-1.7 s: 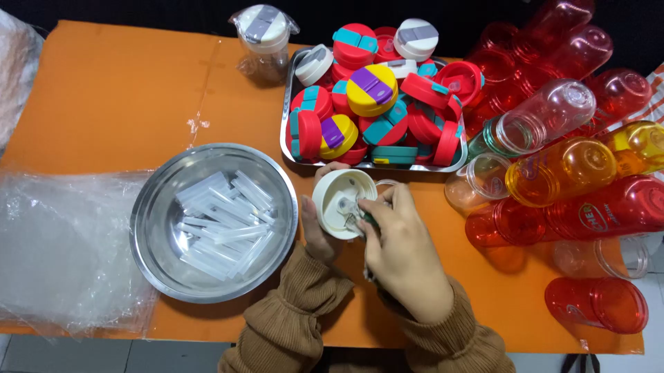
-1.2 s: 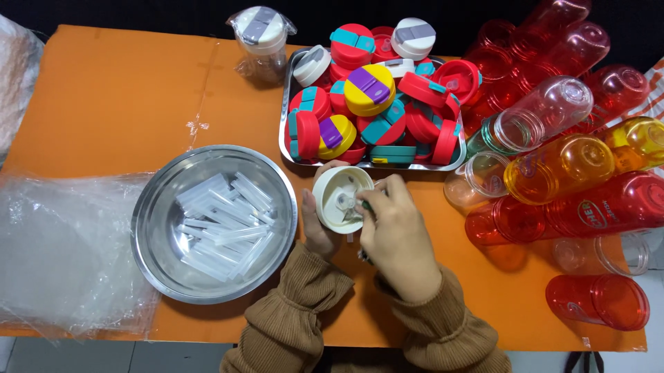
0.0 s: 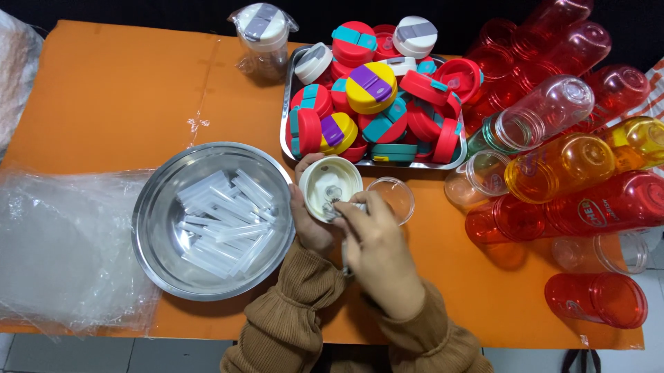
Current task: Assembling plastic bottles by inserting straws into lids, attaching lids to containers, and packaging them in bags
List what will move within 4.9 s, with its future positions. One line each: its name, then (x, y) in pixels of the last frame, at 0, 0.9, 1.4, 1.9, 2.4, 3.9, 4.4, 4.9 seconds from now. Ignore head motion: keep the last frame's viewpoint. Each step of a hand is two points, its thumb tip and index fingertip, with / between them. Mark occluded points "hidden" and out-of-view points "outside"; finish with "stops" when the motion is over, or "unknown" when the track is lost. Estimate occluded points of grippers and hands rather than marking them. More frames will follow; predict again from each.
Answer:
white lid with grey flip tab: (331, 189) (334, 192) (350, 202) (348, 198) (353, 203) (343, 187) (341, 183) (332, 186)
green and white cloth: (342, 210) (373, 206) (355, 179) (370, 197) (366, 175) (369, 189) (361, 190) (346, 204)
left hand: (293, 186)/(318, 162) (289, 180)/(338, 160) (303, 180)/(369, 214) (301, 179)/(372, 197) (320, 186)/(369, 202) (301, 179)/(347, 158) (313, 183)/(334, 147) (300, 192)/(322, 154)
right hand: (341, 221)/(336, 203) (376, 193)/(366, 181) (360, 184)/(347, 176) (374, 215)/(349, 174) (353, 198)/(341, 181) (382, 184)/(362, 163) (359, 210)/(353, 192) (359, 218)/(339, 209)

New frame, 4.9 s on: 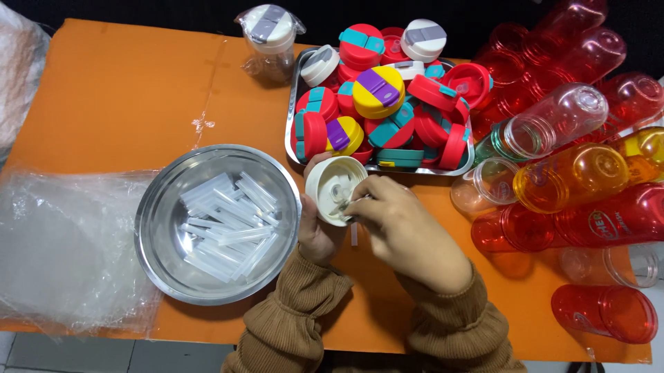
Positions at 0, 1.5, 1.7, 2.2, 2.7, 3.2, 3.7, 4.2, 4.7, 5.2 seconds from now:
white lid with grey flip tab: (337, 191) (338, 178) (339, 176) (333, 186) (342, 190) (341, 179) (340, 185) (341, 186) (344, 191) (348, 194)
green and white cloth: (351, 208) (363, 187) (363, 186) (356, 194) (358, 199) (348, 204) (351, 205) (343, 212) (374, 191) (378, 183)
left hand: (305, 196)/(328, 158) (294, 173)/(327, 146) (327, 186)/(335, 148) (293, 170)/(339, 158) (300, 172)/(348, 164) (299, 189)/(322, 154) (299, 188)/(334, 158) (302, 188)/(340, 162) (304, 192)/(336, 163) (313, 186)/(356, 168)
right hand: (364, 223)/(344, 214) (364, 210)/(352, 195) (361, 212)/(353, 197) (373, 213)/(348, 206) (374, 222)/(352, 213) (350, 220)/(339, 204) (357, 230)/(332, 210) (357, 226)/(342, 215) (381, 210)/(361, 196) (384, 205)/(362, 190)

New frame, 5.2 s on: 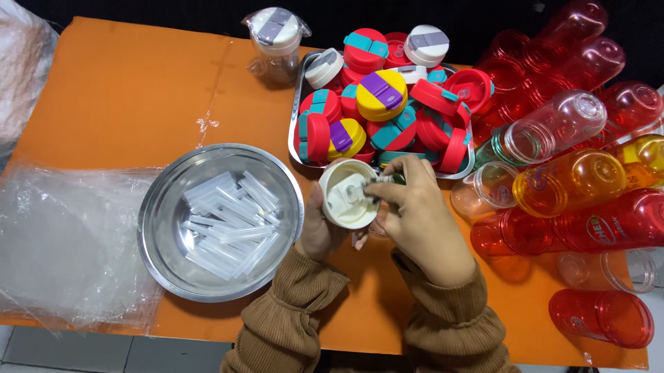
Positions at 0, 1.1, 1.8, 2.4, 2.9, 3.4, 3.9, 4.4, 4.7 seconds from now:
white lid with grey flip tab: (350, 194) (357, 219) (335, 200) (323, 187) (327, 183) (342, 180) (349, 196) (329, 183) (322, 184)
green and white cloth: (380, 183) (375, 177) (373, 174) (360, 199) (349, 202) (337, 193) (378, 179) (424, 238) (428, 231)
left hand: (315, 185)/(358, 168) (330, 180)/(382, 226) (296, 176)/(351, 174) (280, 181)/(337, 173) (283, 183)/(331, 165) (314, 195)/(342, 161) (312, 195)/(336, 155) (293, 178)/(312, 152) (286, 189)/(313, 155)
right hand: (385, 205)/(364, 189) (378, 195)/(361, 183) (375, 184)/(362, 181) (368, 218)/(351, 206) (353, 213)/(341, 207) (337, 201)/(329, 195) (374, 184)/(362, 174) (425, 224)/(423, 201) (427, 237)/(412, 228)

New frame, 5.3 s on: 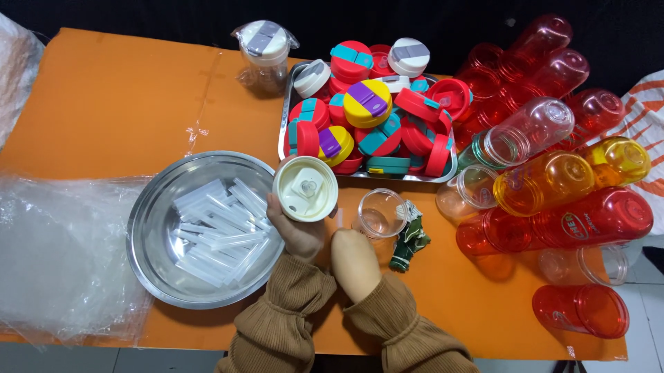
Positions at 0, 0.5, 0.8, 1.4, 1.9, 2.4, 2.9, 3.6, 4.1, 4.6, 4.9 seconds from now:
white lid with grey flip tab: (305, 189) (295, 188) (322, 188) (333, 196) (333, 199) (337, 201) (336, 199) (340, 202) (339, 186) (354, 199) (394, 186)
translucent straw: (340, 221) (359, 238) (387, 204) (372, 202) (372, 207) (378, 205) (378, 203) (382, 206) (333, 153) (362, 181) (399, 163)
left hand: (260, 192)/(296, 165) (254, 196)/(279, 165) (279, 185)/(324, 168) (306, 186)/(327, 165) (310, 199)/(334, 164) (309, 196)/(338, 169) (312, 195)/(335, 166) (315, 194)/(342, 164) (300, 173)/(357, 173) (300, 182)/(373, 194) (351, 218)/(358, 172)
right hand: (344, 241)/(342, 243) (352, 252)/(357, 254) (366, 202)/(368, 195) (357, 201)/(362, 194) (356, 205)/(360, 202) (362, 203)/(362, 201) (360, 201)/(360, 196) (363, 204)/(365, 199) (372, 208)/(383, 176) (339, 241)/(383, 168) (370, 217)/(434, 171)

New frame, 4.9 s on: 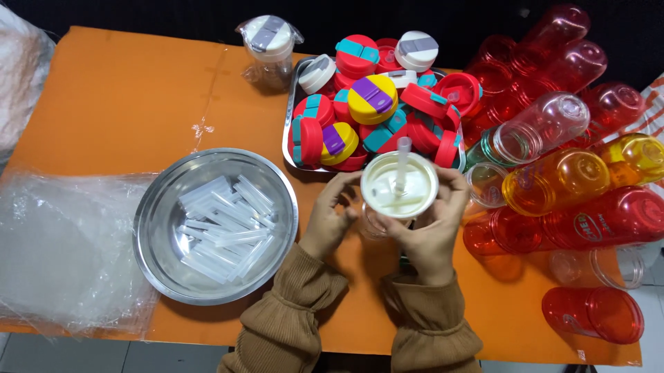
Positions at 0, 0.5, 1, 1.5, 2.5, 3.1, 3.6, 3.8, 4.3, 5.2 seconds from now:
white lid with grey flip tab: (399, 185) (469, 172) (419, 188) (389, 187) (385, 191) (389, 214) (389, 193) (385, 185) (390, 185) (389, 193)
translucent straw: (403, 164) (417, 144) hidden hidden hidden hidden hidden hidden hidden hidden
clear plastic bottle: (378, 222) (377, 196) (376, 203) (368, 216) (372, 237) (365, 261) (373, 230) (370, 215) (369, 212) (368, 227)
left hand: (355, 218)/(364, 170) (389, 222)/(365, 174) (392, 232)/(380, 170) (379, 226)/(376, 174) (366, 223)/(377, 198) (370, 237)/(377, 208) (385, 235)/(376, 203) (388, 216)/(369, 172) (392, 222)/(367, 175) (389, 230)/(376, 186)
right hand: (375, 217)/(441, 170) (439, 197)/(484, 133) (409, 217)/(408, 152) (383, 218)/(368, 166) (392, 215)/(373, 180) (377, 233)/(359, 206) (376, 206)/(366, 182) (363, 202)/(362, 164) (389, 219)/(385, 167) (371, 229)/(376, 157)

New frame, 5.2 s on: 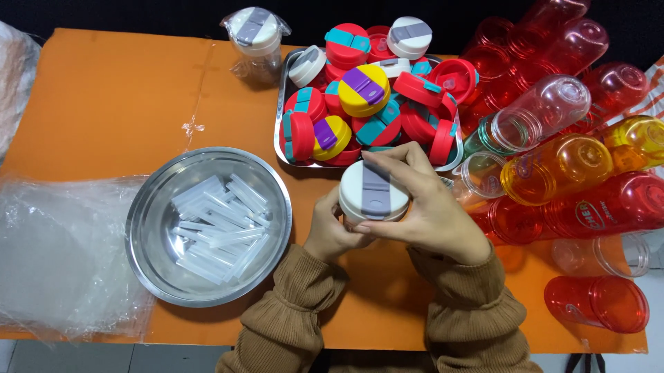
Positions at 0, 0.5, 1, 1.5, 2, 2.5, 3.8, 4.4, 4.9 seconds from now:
white lid with grey flip tab: (375, 191) (375, 189) (371, 181) (365, 184) (361, 200) stops
clear plastic bottle: (359, 224) (361, 222) (359, 211) (357, 209) (353, 217) stops
clear plastic bag: hidden hidden hidden hidden hidden outside outside (282, 250) (320, 247)
left hand: (379, 227)/(366, 182) (382, 226)/(369, 179) (391, 210)/(363, 167) (373, 214)/(358, 168) (352, 241)/(323, 195) (80, 313)/(80, 302) (107, 324)/(92, 324) (293, 308)/(293, 306) (318, 298)/(320, 290)
right hand: (358, 228)/(360, 153) (357, 221)/(357, 160) (351, 209)/(363, 150) (344, 211)/(361, 154) (343, 234)/(361, 183) (145, 324)/(125, 291) (97, 331)/(119, 283) (335, 284)/(375, 247) (356, 285)/(371, 255)

